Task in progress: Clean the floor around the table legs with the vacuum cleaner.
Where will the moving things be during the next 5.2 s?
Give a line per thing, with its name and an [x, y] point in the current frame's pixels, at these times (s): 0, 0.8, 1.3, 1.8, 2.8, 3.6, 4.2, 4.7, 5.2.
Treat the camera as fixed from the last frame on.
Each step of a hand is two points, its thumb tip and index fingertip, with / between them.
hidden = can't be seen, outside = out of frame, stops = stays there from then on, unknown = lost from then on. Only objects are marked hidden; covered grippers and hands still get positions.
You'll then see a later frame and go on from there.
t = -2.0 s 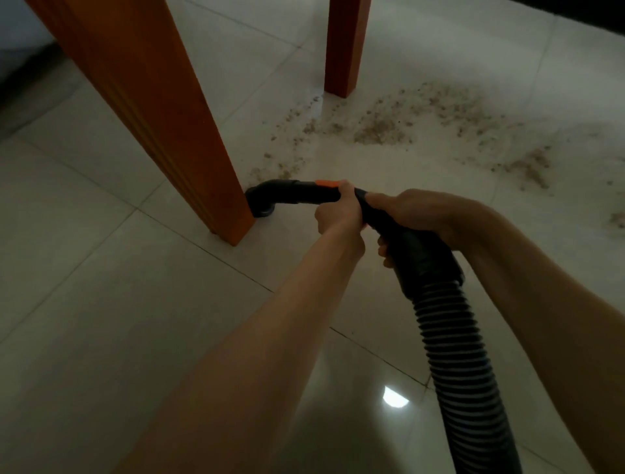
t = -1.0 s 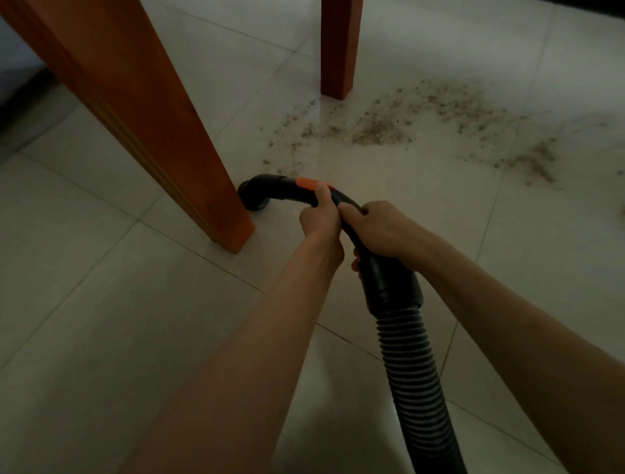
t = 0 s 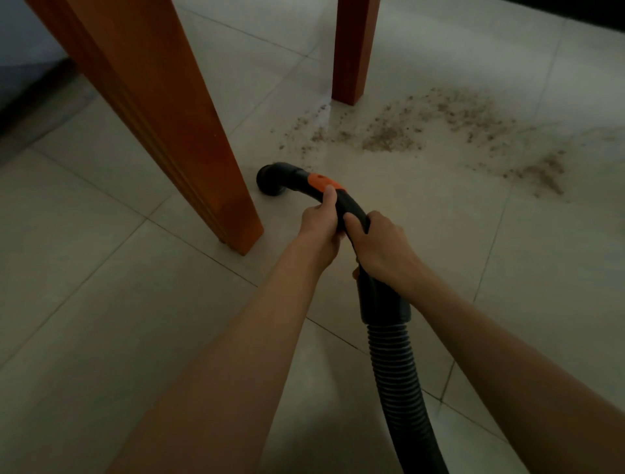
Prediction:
black and orange vacuum handle with hose: [348, 207] [360, 225] [365, 222] [382, 217] [334, 206] [320, 185] [324, 179] [331, 186] [330, 195]
left hand: [332, 189]/[341, 208] [342, 205]/[357, 224] [352, 202]/[362, 217] [372, 191]/[372, 217] [320, 180]/[324, 201] [306, 162]/[308, 183] [309, 158]/[318, 177] [315, 166]/[323, 187] [316, 175]/[324, 195]
right hand: [344, 213]/[354, 232] [356, 230]/[364, 251] [365, 231]/[375, 246] [377, 226]/[387, 242] [325, 215]/[335, 227] [316, 187]/[318, 215] [323, 178]/[328, 206] [331, 186]/[335, 215] [331, 195]/[335, 224]

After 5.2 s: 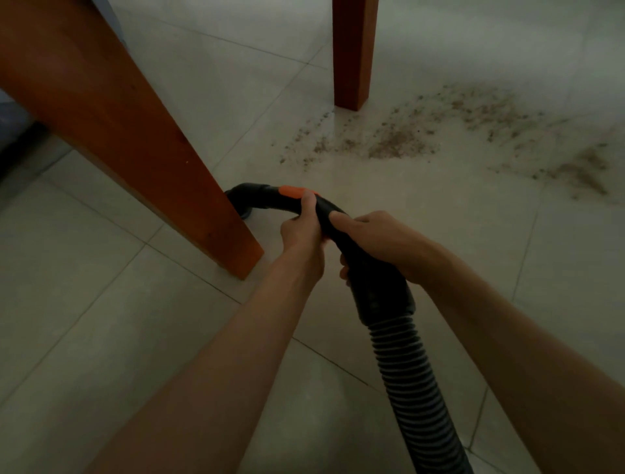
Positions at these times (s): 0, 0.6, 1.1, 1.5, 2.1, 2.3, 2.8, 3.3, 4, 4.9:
black and orange vacuum handle with hose: [328, 215] [378, 231] [371, 254] [352, 233] [324, 219] [318, 212] [300, 195] [299, 191] [337, 199] [316, 171]
left hand: [313, 193]/[322, 214] [355, 202]/[362, 224] [360, 209]/[360, 233] [339, 189]/[344, 216] [310, 177]/[311, 197] [302, 171]/[304, 193] [286, 152]/[287, 176] [291, 146]/[294, 173] [336, 152]/[340, 184] [309, 122]/[306, 151]
right hand: [327, 216]/[335, 248] [372, 240]/[385, 262] [362, 269]/[360, 299] [338, 237]/[344, 272] [313, 219]/[321, 249] [308, 212]/[313, 241] [296, 197]/[293, 232] [296, 188]/[295, 227] [334, 197]/[322, 235] [313, 162]/[302, 199]

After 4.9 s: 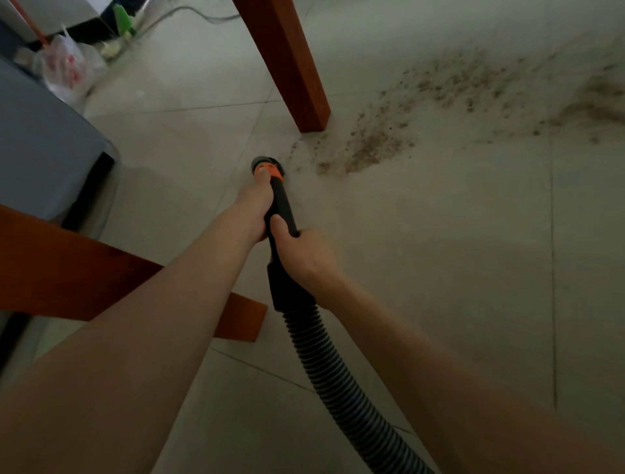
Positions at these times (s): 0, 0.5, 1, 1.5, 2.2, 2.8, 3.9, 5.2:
black and orange vacuum handle with hose: [284, 215] [267, 214] [263, 212] [285, 249] [332, 227] [306, 223] [285, 184] [309, 183]
left hand: [265, 168]/[276, 194] [241, 178]/[241, 199] [239, 172]/[248, 196] [263, 206]/[276, 227] [325, 176]/[338, 210] [297, 177]/[304, 203] [277, 144]/[289, 168] [295, 141]/[304, 166]
right hand: [270, 213]/[272, 253] [255, 210]/[261, 253] [250, 210]/[257, 249] [279, 255]/[284, 295] [328, 232]/[322, 276] [300, 227]/[289, 271] [272, 183]/[270, 217] [294, 182]/[297, 216]

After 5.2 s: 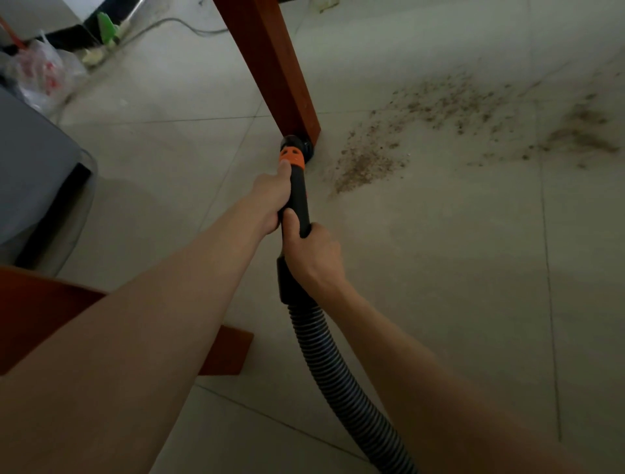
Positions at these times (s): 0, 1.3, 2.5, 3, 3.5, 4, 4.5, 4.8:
black and orange vacuum handle with hose: [299, 205] [312, 205] [325, 281] [340, 266] [338, 245] [332, 210] [302, 244] [323, 239]
left hand: [285, 160]/[294, 186] [303, 157]/[311, 185] [319, 224]/[323, 251] [331, 211]/[335, 237] [327, 194]/[331, 222] [324, 161]/[333, 185] [288, 199]/[293, 220] [310, 190]/[316, 220]
right hand: [284, 205]/[287, 241] [301, 200]/[297, 249] [311, 300]/[307, 335] [331, 279]/[320, 315] [330, 254]/[324, 299] [321, 208]/[315, 251] [293, 249]/[296, 299] [316, 245]/[312, 298]

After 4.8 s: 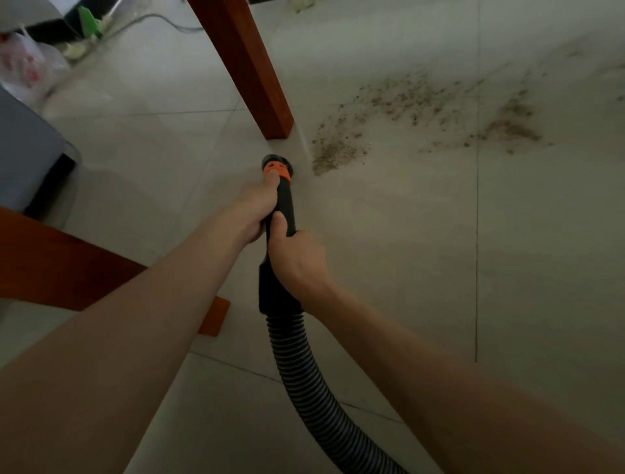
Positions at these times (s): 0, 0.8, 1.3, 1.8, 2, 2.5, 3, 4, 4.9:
black and orange vacuum handle with hose: [284, 209] [337, 240] [327, 218] [322, 193] [317, 184] [314, 181] [329, 223] [338, 190] [367, 193]
left hand: [274, 169]/[283, 197] [320, 193]/[326, 220] [313, 172]/[314, 199] [310, 150]/[314, 176] [308, 142]/[313, 170] [307, 140]/[311, 166] [318, 179]/[327, 208] [329, 146]/[336, 172] [361, 149]/[362, 180]
right hand: [274, 210]/[271, 254] [329, 245]/[323, 287] [319, 220]/[314, 264] [314, 189]/[310, 230] [309, 178]/[305, 219] [306, 177]/[302, 216] [320, 227]/[311, 266] [331, 186]/[324, 232] [364, 190]/[346, 232]

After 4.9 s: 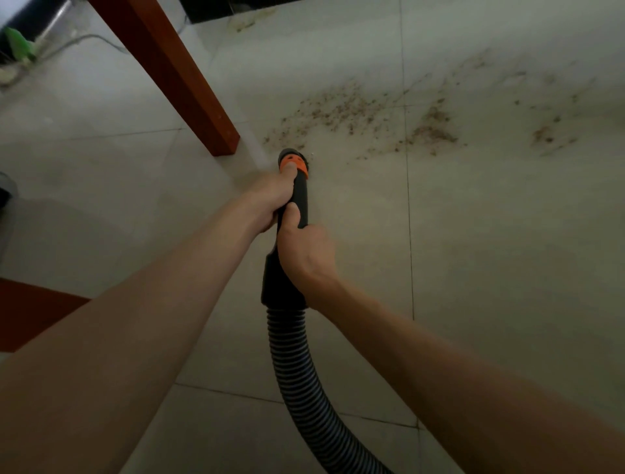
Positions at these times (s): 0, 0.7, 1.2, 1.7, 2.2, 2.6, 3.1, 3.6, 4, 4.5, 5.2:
black and orange vacuum handle with hose: [299, 203] [317, 196] [353, 195] [399, 188] [448, 190] [498, 191] [552, 196] [611, 203] outside outside [541, 417]
left hand: [292, 162]/[299, 190] [309, 154]/[306, 178] [352, 154]/[346, 177] [400, 145]/[392, 172] [455, 146]/[439, 174] [509, 146]/[484, 174] [559, 166]/[555, 191] outside/[606, 199] outside/[608, 192] outside/[616, 247] [548, 364]/[549, 399]
right hand: [289, 202]/[277, 242] [308, 194]/[297, 234] [349, 195]/[329, 233] [399, 186]/[372, 223] [454, 190]/[421, 224] [507, 191]/[464, 227] [558, 198]/[504, 232] outside/[559, 236] outside/[576, 236] outside/[558, 274] [546, 442]/[500, 461]

